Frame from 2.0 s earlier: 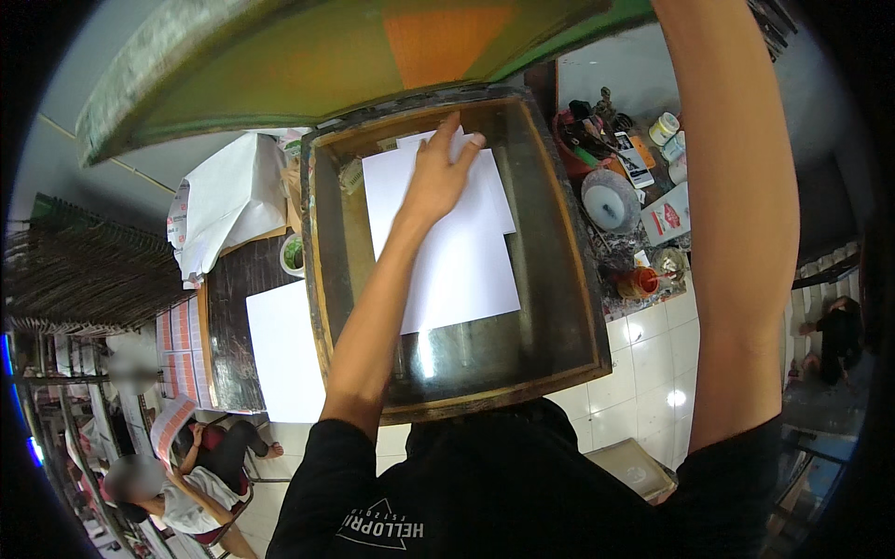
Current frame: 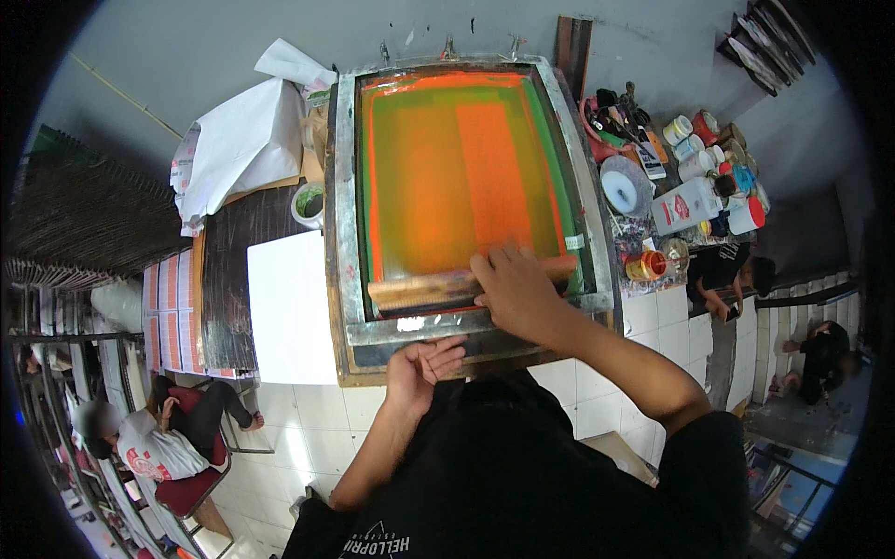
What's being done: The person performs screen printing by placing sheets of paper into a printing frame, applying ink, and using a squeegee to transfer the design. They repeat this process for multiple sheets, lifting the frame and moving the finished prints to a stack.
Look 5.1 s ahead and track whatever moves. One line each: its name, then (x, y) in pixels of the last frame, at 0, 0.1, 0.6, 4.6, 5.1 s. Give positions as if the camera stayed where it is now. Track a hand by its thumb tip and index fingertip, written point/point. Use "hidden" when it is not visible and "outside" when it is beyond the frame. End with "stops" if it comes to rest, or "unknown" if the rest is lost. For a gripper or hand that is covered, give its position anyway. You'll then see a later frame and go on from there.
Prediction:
metal-framed printing screen with green mesh: (461, 193) (463, 192) (462, 196) outside outside
wooden squeegee: (468, 286) (471, 275) (449, 111) hidden hidden
white paper sheet: (292, 307) (292, 307) (292, 307) (404, 249) (454, 214)
left hand: (430, 346)/(447, 336) (429, 347)/(445, 340) (422, 362)/(453, 361) (480, 159)/(457, 130) (506, 167)/(489, 133)
right hand: (481, 296)/(483, 271) (486, 279)/(482, 264) (458, 124)/(459, 100) unknown

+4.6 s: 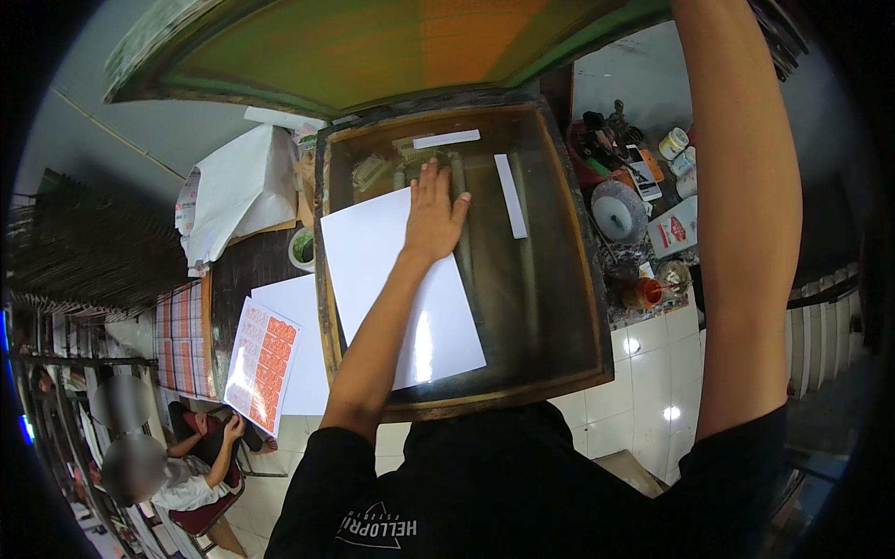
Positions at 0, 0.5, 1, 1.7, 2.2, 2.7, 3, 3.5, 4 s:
metal-framed printing screen with green mesh: (406, 42) (414, 42) (426, 43) (449, 234) (448, 243) (446, 237) (449, 236) (452, 240) (453, 243)
wooden squeegee: hidden hidden hidden (430, 102) (435, 165) (458, 297) (460, 331) (440, 190) (430, 121)
white paper sheet: (399, 291) (449, 252) (451, 237) hidden hidden hidden hidden hidden hidden
left hand: (466, 201)/(444, 172) (493, 206)/(477, 172) (500, 161)/(475, 130) (436, 390)/(445, 401) (437, 385)/(442, 400) (423, 388)/(439, 380) (421, 390)/(440, 377) (419, 399)/(440, 397) (418, 398)/(436, 398)

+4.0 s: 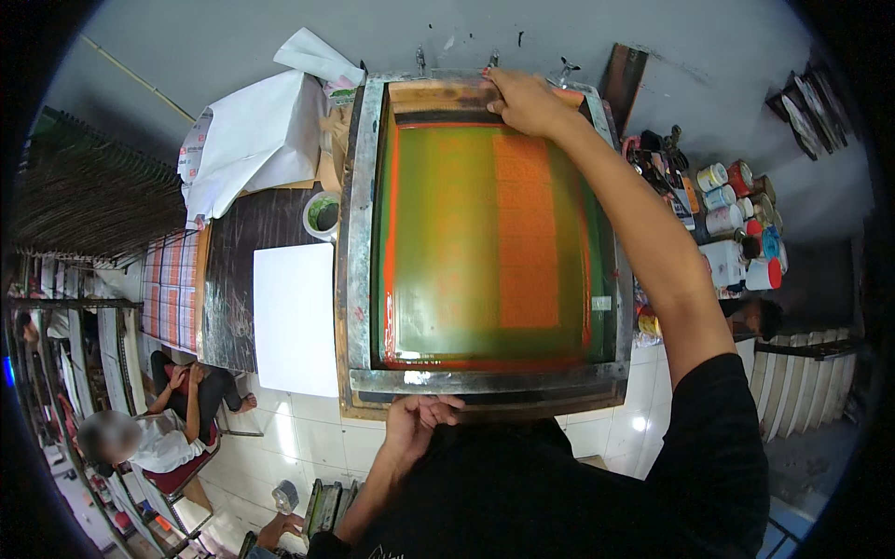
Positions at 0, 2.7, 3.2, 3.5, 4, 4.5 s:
metal-framed printing screen with green mesh: (487, 238) hidden hidden hidden (533, 212) (488, 238)
wooden squeegee: (482, 101) hidden hidden hidden (607, 80) (485, 315)
white paper sheet: (295, 320) (357, 341) (461, 260) (484, 230) (534, 329) hidden
left hand: (428, 398)/(448, 399) (389, 412)/(383, 372) (512, 218)/(504, 177) (545, 185)/(529, 147) (416, 326)/(448, 280) (435, 384)/(456, 377)

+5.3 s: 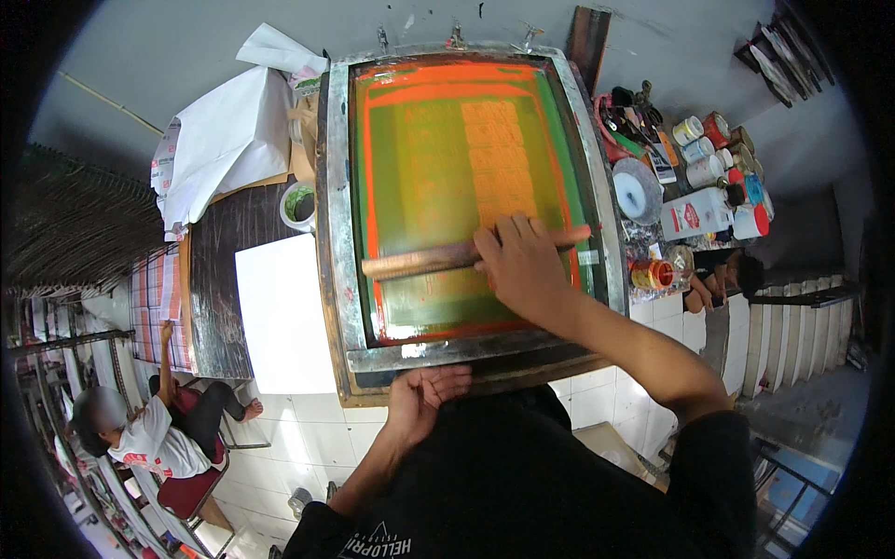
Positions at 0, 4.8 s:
white paper sheet: (284, 316) (479, 205)
left hand: (428, 369)/(459, 367) (535, 118)/(505, 77)

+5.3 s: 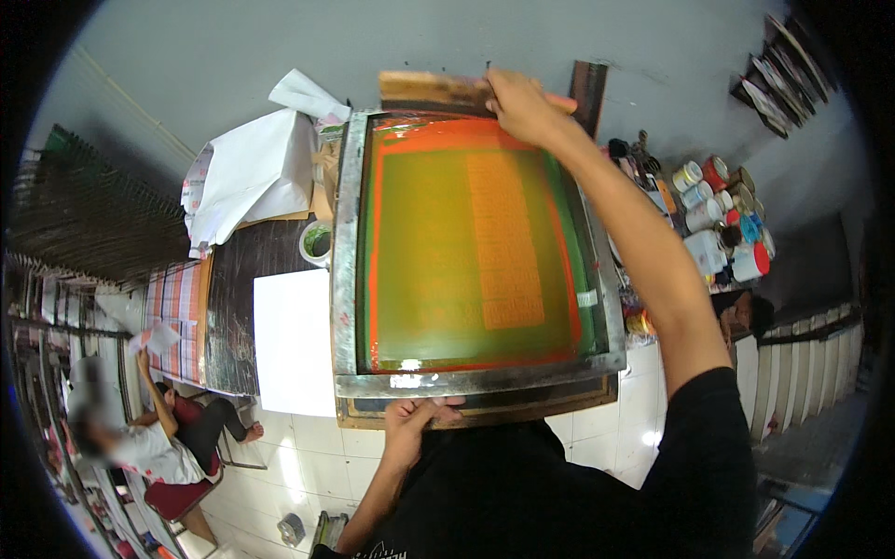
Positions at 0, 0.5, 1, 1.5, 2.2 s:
wooden squeegee: (473, 96) (453, 122) (474, 318) (470, 342) (453, 141)
left hand: (437, 400)/(449, 410) (439, 401)/(448, 413) (441, 391)/(448, 403) (426, 396)/(445, 384) (419, 407)/(446, 406)
right hand: (490, 99)/(490, 83) (459, 132)/(461, 114) (485, 318)/(488, 298) (479, 351)/(483, 329) (461, 153)/(462, 127)

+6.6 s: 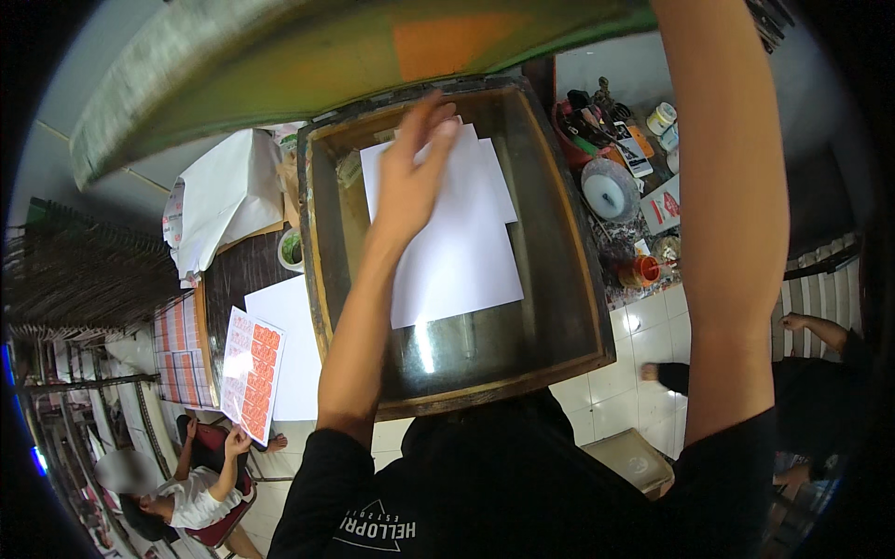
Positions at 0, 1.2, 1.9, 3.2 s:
metal-framed printing screen with green mesh: (378, 49) (429, 235) stops
wooden squeegee: hidden (398, 156) (446, 323) (394, 109)
left hand: (450, 124)/(436, 98) (423, 389)/(433, 396) (413, 390)/(432, 372) (403, 402)/(423, 399)
right hand: outside (408, 154)/(401, 138) (463, 332)/(458, 304) (410, 110)/(412, 89)

